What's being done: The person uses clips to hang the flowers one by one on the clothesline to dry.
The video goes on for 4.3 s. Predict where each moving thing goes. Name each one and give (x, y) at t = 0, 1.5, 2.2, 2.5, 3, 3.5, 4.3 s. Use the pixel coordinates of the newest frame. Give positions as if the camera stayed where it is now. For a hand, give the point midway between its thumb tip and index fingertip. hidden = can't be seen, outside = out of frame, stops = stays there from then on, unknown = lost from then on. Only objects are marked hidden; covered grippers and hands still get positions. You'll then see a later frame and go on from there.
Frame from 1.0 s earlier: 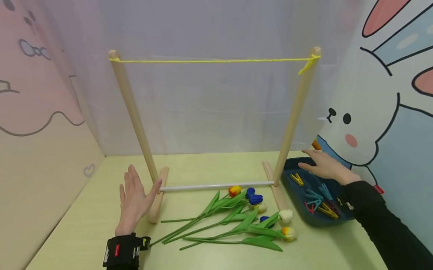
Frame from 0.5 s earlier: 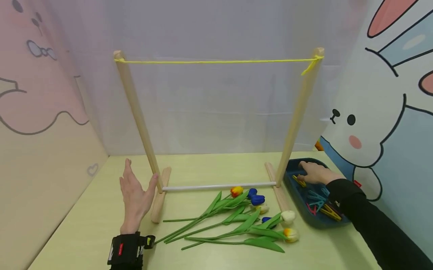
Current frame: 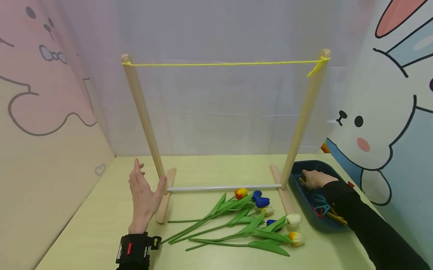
yellow clothespin: (302, 181) (303, 174) (298, 172) (297, 173) (300, 171) (301, 171) (306, 170)
blue tulip: (221, 215) (221, 215) (220, 214) (220, 214) (216, 215) (215, 214) (211, 189)
left hand: (149, 169) (189, 182) (209, 223) (208, 226) (205, 224) (203, 217) (195, 198)
right hand: (302, 182) (297, 163) (296, 166) (297, 166) (298, 163) (298, 163) (304, 162)

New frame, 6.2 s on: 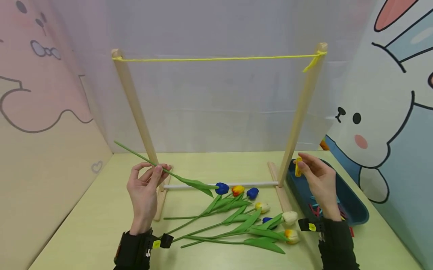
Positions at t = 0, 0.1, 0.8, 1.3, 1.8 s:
yellow clothespin: (298, 167) (294, 167) (269, 139) (225, 95) hidden
blue tulip: (177, 178) (172, 177) (155, 148) (153, 117) hidden
left hand: (157, 167) (152, 165) (153, 139) (154, 113) unknown
right hand: (298, 160) (296, 160) (278, 140) (226, 93) unknown

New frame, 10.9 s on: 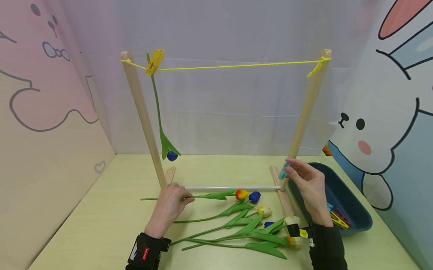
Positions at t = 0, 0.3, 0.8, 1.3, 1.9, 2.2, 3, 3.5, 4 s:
light blue clothespin: (284, 171) (284, 171) (284, 171) (285, 171) (284, 171) (286, 171) (283, 167) (280, 157) (276, 133)
red and yellow tulip: (200, 197) (202, 193) (201, 184) (185, 169) (176, 175) (175, 176) (173, 175) (176, 165) (181, 150)
left hand: (192, 200) (191, 196) (188, 185) (176, 174) (158, 178) (158, 175) (169, 169) (174, 160) (184, 148)
right hand: (285, 166) (285, 166) (286, 166) (286, 166) (286, 166) (287, 165) (290, 163) (285, 153) (282, 130)

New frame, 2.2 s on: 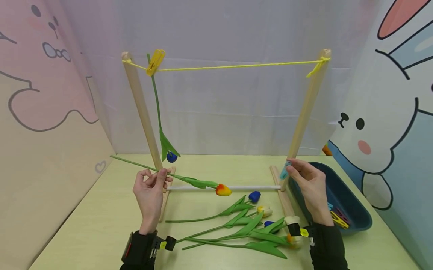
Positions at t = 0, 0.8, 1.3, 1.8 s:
light blue clothespin: (286, 170) (283, 166) (280, 157) (276, 133)
red and yellow tulip: (175, 176) (174, 175) (176, 165) (181, 150)
left hand: (159, 175) (170, 169) (174, 160) (184, 148)
right hand: (287, 165) (290, 162) (285, 152) (282, 130)

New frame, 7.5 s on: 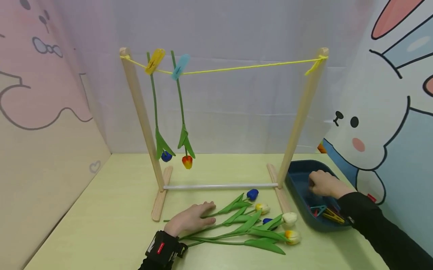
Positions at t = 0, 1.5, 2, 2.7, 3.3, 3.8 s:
light blue clothespin: hidden (286, 162) (294, 161) (300, 161) stops
left hand: (215, 213) (215, 212) (214, 220) (208, 224) (208, 222) (208, 216)
right hand: (308, 189) (284, 159) (293, 154) (300, 154) stops

